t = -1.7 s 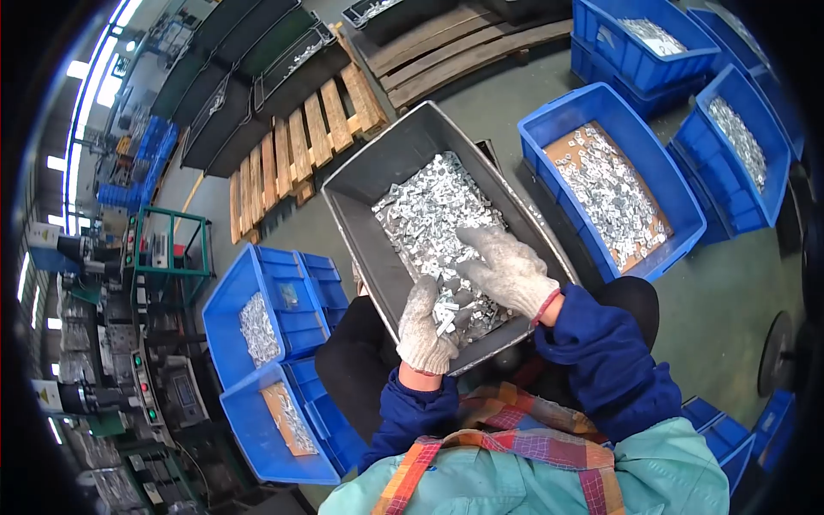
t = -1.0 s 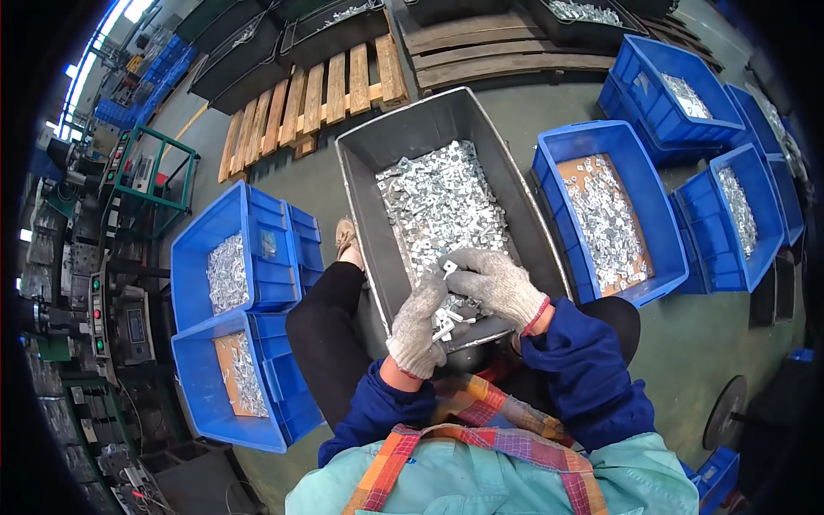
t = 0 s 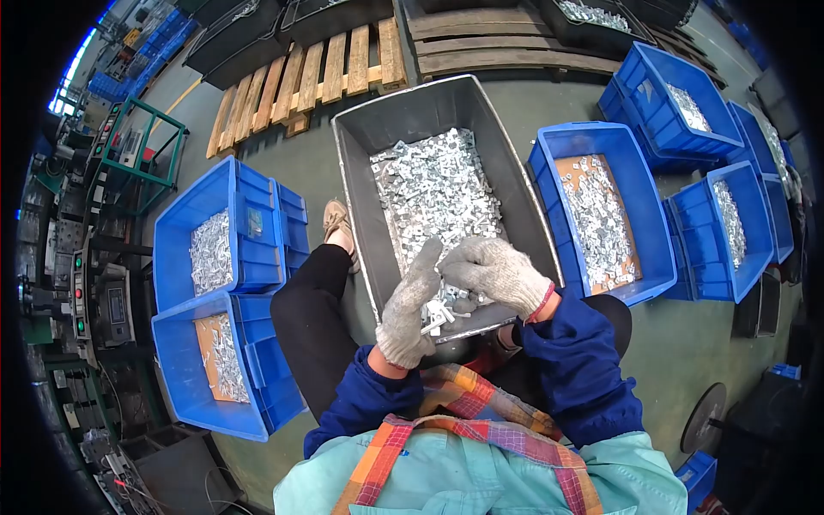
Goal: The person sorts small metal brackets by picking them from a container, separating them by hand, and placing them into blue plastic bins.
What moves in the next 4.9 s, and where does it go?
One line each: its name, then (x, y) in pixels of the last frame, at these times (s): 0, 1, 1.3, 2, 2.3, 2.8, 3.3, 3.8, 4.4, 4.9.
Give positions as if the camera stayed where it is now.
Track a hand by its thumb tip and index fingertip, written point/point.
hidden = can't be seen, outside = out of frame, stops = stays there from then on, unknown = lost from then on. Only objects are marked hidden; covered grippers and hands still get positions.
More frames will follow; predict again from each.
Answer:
handful of small metal brackets: (438, 312) (441, 306) (438, 298) (432, 300) (439, 307) (443, 310) (444, 307) (448, 315) (429, 294) (434, 300)
small bunch of metal brackets: (474, 237) (448, 265) (479, 232) (460, 254) (452, 262) hidden hidden hidden hidden hidden
left hand: (430, 271)/(438, 244) (429, 270)/(458, 265) (425, 262)/(445, 255) (420, 265)/(440, 255) (458, 315)/(455, 272) (439, 279)/(456, 277) (437, 275)/(453, 270) (453, 288)/(459, 275) (404, 259)/(429, 251) (411, 259)/(434, 251)
right hand: (450, 273)/(447, 273) (465, 254)/(453, 258) (493, 220)/(477, 221) (446, 277)/(451, 276) (460, 243)/(461, 249) (457, 263)/(458, 247) (483, 230)/(476, 215) (449, 273)/(444, 264) (453, 280)/(452, 284) (463, 263)/(467, 265)

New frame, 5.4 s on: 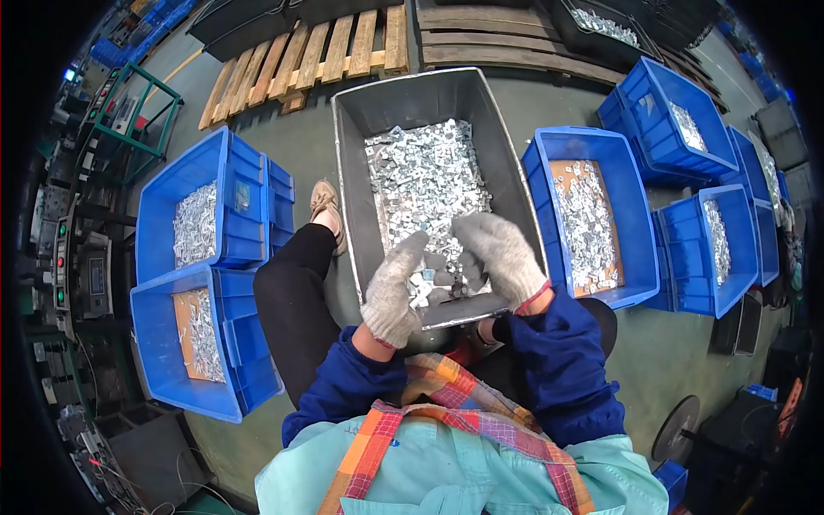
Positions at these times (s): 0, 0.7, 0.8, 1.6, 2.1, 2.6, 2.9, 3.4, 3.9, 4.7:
handful of small metal brackets: (421, 287) (420, 283) (421, 284) (424, 298) (427, 302) (428, 312) (433, 302) (433, 306) (196, 348) (412, 270)
left hand: (412, 245)/(426, 239) (401, 235)/(439, 247) (406, 237)/(437, 252) (426, 267)/(433, 266) (433, 266)/(434, 264) (437, 281)/(439, 279) (436, 269)/(440, 269) (435, 279)/(444, 269) (165, 333)/(177, 334) (385, 237)/(409, 232)
right hand: (462, 230)/(456, 243) (447, 254)/(435, 238) (445, 250)/(440, 225) (451, 243)/(442, 238) (457, 249)/(453, 237) (453, 237)/(440, 251) (463, 228)/(465, 212) (437, 260)/(435, 264) (448, 240)/(444, 247) (464, 237)/(457, 225)

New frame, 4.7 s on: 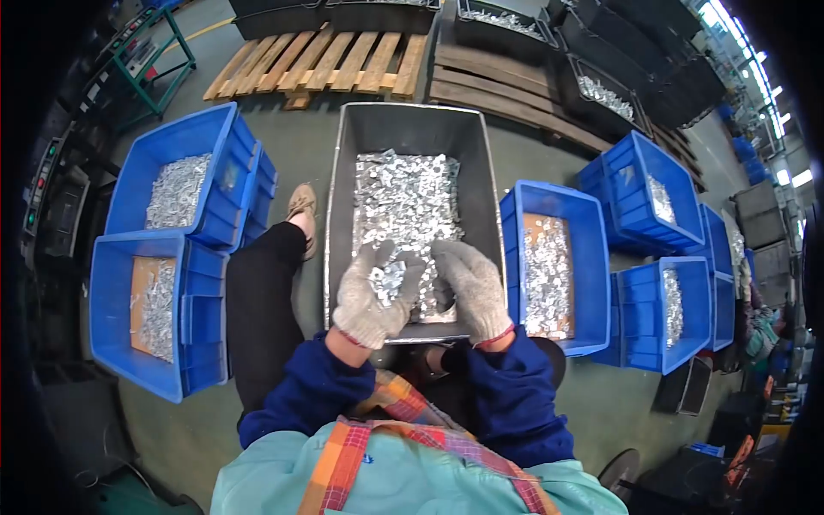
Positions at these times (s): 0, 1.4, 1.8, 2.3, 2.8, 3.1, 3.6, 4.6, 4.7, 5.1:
handful of small metal brackets: (388, 279) (398, 301) (396, 305) (396, 308) (137, 302) (232, 285) (391, 302) (380, 286) (382, 284) (385, 308)
left hand: (369, 244)/(392, 244) (397, 259)/(407, 270) (401, 270)/(406, 275) (399, 270)/(410, 270) (116, 283)/(138, 269) (210, 252)/(229, 258) (380, 256)/(409, 261) (358, 250)/(383, 243) (359, 248)/(385, 244) (377, 258)/(403, 279)
right hand: (442, 257)/(436, 246) (432, 299)/(423, 285) (420, 286)/(422, 287) (426, 295)/(420, 294) (445, 276)/(435, 267) (445, 276)/(436, 260) (433, 275)/(422, 260) (413, 277)/(406, 290) (416, 276)/(410, 274) (422, 276)/(419, 274)

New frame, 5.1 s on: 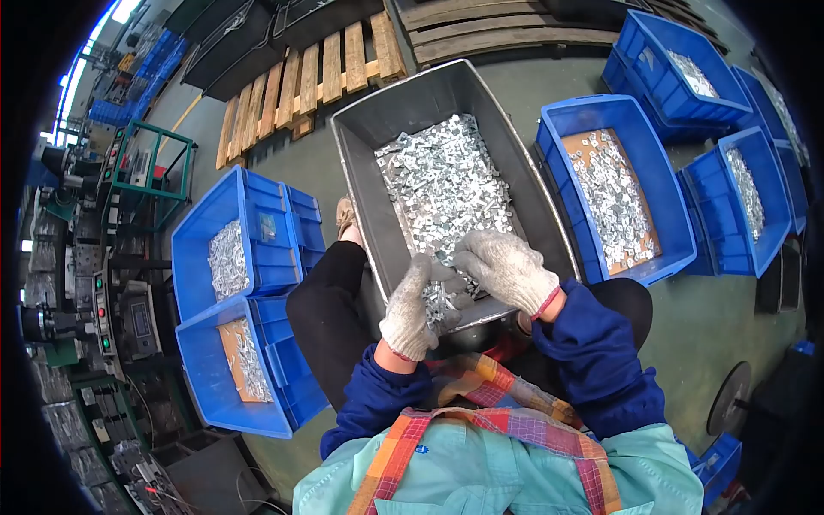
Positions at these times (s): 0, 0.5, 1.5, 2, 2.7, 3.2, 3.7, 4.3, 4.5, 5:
small bunch of metal brackets: hidden hidden (477, 256) hidden hidden hidden (487, 247) (471, 260) (465, 265) (453, 275)
left hand: (411, 258)/(446, 268) (424, 266)/(448, 266) (412, 257)/(438, 251) (408, 261)/(447, 248) (435, 271)/(452, 263) (448, 280)/(453, 267) (420, 263)/(449, 259) (393, 263)/(431, 245) (400, 262)/(435, 250) (433, 271)/(454, 265)
right hand: (462, 260)/(461, 256) (455, 265)/(453, 253) (486, 229)/(464, 226) (452, 281)/(446, 261) (467, 235)/(460, 238) (464, 257)/(460, 251) (488, 217)/(476, 223) (458, 275)/(452, 261) (459, 274)/(458, 269) (461, 264)/(457, 272)

